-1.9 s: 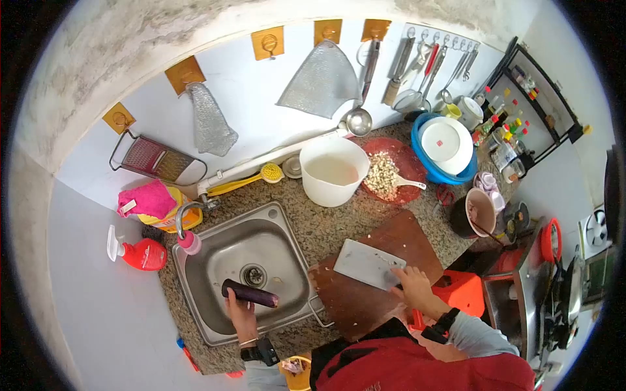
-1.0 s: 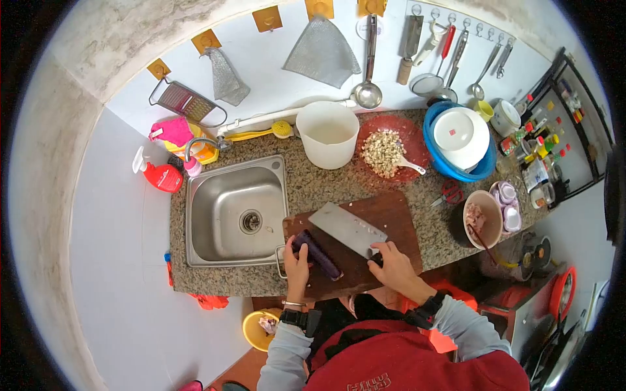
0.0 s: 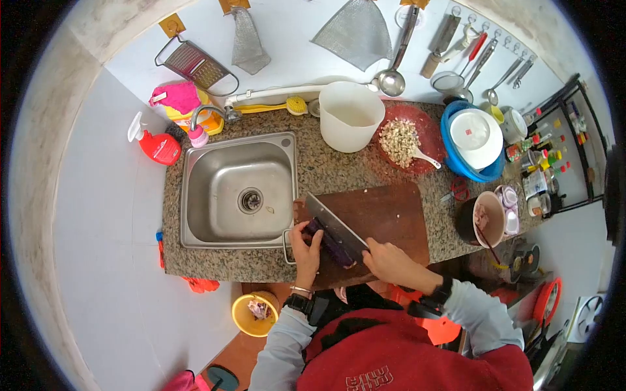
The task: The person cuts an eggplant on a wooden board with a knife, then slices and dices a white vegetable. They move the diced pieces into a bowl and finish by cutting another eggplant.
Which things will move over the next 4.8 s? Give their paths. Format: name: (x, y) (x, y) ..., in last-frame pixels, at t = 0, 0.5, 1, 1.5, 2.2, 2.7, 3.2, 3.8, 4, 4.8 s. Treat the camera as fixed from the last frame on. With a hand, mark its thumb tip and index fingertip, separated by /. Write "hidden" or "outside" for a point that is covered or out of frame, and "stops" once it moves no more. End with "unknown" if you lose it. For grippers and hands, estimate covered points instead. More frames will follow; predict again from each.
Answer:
steel cleaver: (336, 228) (342, 239) (344, 245) (367, 258) (361, 233) (385, 227) (384, 240) (388, 232) (386, 230) (370, 237)
purple eggplant with white flesh: (330, 243) (330, 244) (333, 242) (329, 247) (330, 247) (325, 240) (331, 237) (334, 234) (322, 222) (350, 230)
left hand: (321, 232)/(308, 224) (321, 233)/(309, 225) (319, 234)/(308, 227) (315, 238)/(300, 230) (323, 241)/(302, 231) (318, 232)/(298, 218) (330, 231)/(309, 213) (339, 246)/(318, 226) (317, 240)/(308, 223) (359, 257)/(329, 231)
right hand: (364, 253)/(372, 250) (367, 273)/(373, 268) (370, 278)/(376, 274) (395, 289)/(400, 284) (386, 269)/(389, 261) (406, 263)/(410, 259) (405, 276)/(409, 270) (407, 262)/(412, 258) (409, 262)/(412, 259) (399, 257)/(396, 247)

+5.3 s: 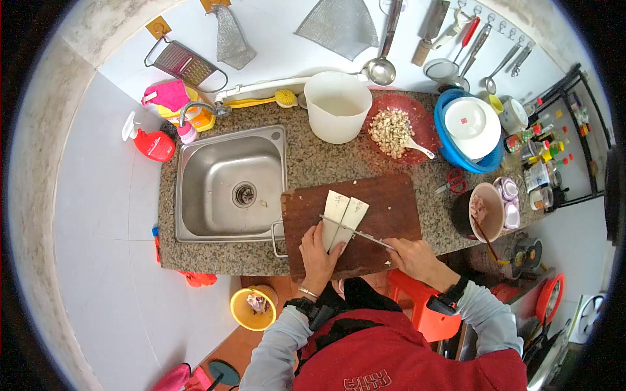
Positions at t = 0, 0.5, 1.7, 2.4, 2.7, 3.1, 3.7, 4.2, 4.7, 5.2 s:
steel cleaver: (358, 233) (345, 226) (328, 217) (395, 214) (393, 215) (386, 222) (381, 226) (377, 225) (377, 212) (377, 213)
purple eggplant with white flesh: (339, 221) (336, 219) (340, 214) (353, 210) (366, 213) stops
left hand: (341, 245)/(319, 224) (338, 241)/(318, 222) (338, 242)/(324, 225) (344, 228)/(353, 192) (369, 232)/(367, 203) (368, 234)/(359, 207) stops
right hand: (389, 252)/(387, 241) (382, 246)/(385, 240) (363, 242)/(365, 238) (406, 251)/(409, 251) (404, 252)/(407, 252) (400, 259)/(403, 253) (398, 261)/(402, 252) (395, 263)/(399, 252) (391, 251)/(394, 246) (393, 248)/(397, 246)

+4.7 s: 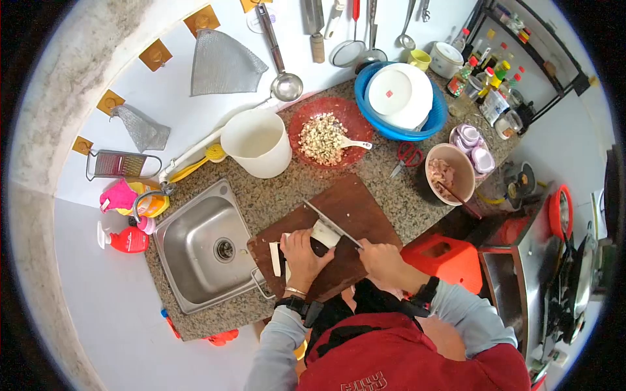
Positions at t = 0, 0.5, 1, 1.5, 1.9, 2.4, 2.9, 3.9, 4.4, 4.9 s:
steel cleaver: (333, 224) (333, 225) (335, 227) (333, 224) (328, 219) (327, 219) (325, 226) (324, 218) (316, 218) (321, 226)
right hand: (361, 254)/(363, 248) (362, 251)/(366, 247) (366, 252)/(369, 247) (363, 251)/(368, 247) (355, 247)/(362, 243) (355, 246)/(361, 243) (354, 251)/(360, 247) (353, 248)/(359, 245) (342, 247)/(348, 241) (350, 252)/(355, 248)

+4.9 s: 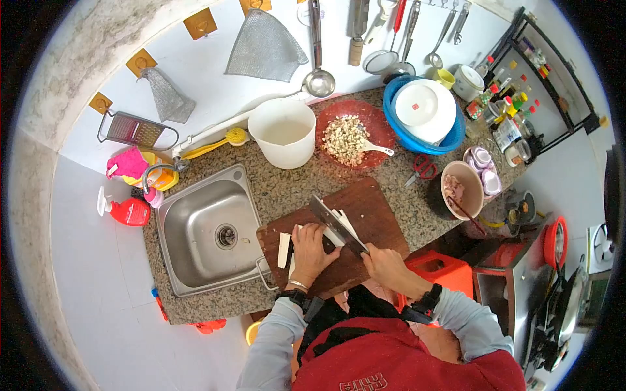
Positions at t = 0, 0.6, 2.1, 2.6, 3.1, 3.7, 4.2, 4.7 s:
steel cleaver: (338, 226) (344, 223) (329, 214) (337, 223) (336, 226) (337, 228) (328, 227) (365, 207)
right hand: (364, 254)/(368, 252) (369, 254)/(374, 251) (350, 246)/(356, 242) (361, 255)/(365, 251) (359, 257)/(364, 252) (360, 260)/(362, 251) (352, 258)/(355, 252) (388, 242)/(391, 236)

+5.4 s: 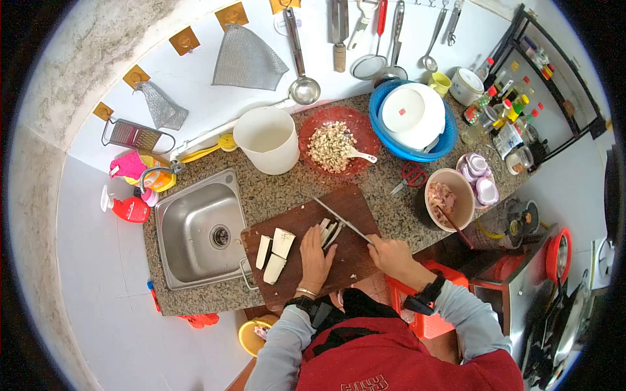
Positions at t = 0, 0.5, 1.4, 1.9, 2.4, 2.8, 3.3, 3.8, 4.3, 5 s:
steel cleaver: (343, 220) (342, 227) (338, 234) (336, 229) (332, 219) (336, 233) (336, 234) (328, 221) (325, 234) (320, 228)
purple eggplant with white flesh: (329, 233) (325, 238) (325, 237) (324, 237) (324, 239) (324, 236) (323, 239) (322, 242) stops
left hand: (332, 245)/(317, 225) (329, 247)/(318, 233) (328, 247)/(322, 237) (328, 247)/(321, 237) (328, 247)/(321, 237) (328, 247)/(321, 237) (328, 246)/(318, 237) (330, 248)/(317, 236) (326, 251)/(319, 243) (326, 251)/(320, 246)
right hand: (371, 247)/(372, 238) (370, 254)/(370, 244) (366, 259)/(370, 253) (365, 255)/(369, 250) (356, 248)/(361, 243) (364, 258)/(368, 253) (365, 260)/(369, 254) (354, 249)/(358, 243) (354, 257)/(358, 251) (348, 256)/(352, 250)

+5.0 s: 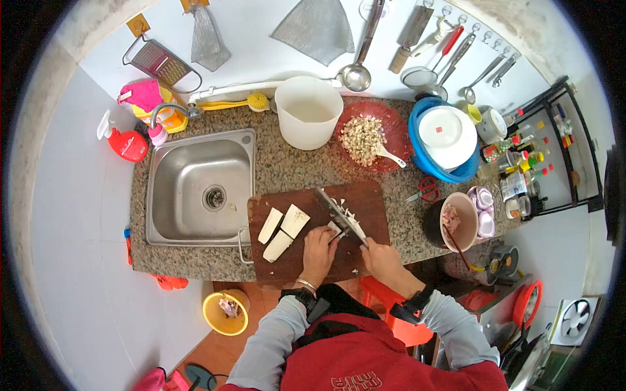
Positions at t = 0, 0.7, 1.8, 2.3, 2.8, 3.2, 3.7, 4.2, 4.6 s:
steel cleaver: (339, 216) (340, 218) (332, 218) (341, 234) (339, 231) (333, 217) (329, 222) (334, 231) (334, 221)
left hand: (337, 241)/(333, 234) (336, 239)/(331, 231) (335, 241)/(332, 237) (330, 245)/(330, 239) (330, 245)/(329, 241) (329, 244)/(326, 241) stops
right hand: (362, 250)/(365, 245) (363, 249)/(366, 244) (356, 251)/(361, 246) (365, 266)/(369, 260) (364, 263)/(369, 259) (352, 253)/(357, 248) (352, 257)/(357, 254) (356, 265)/(361, 261) (353, 257)/(359, 254)

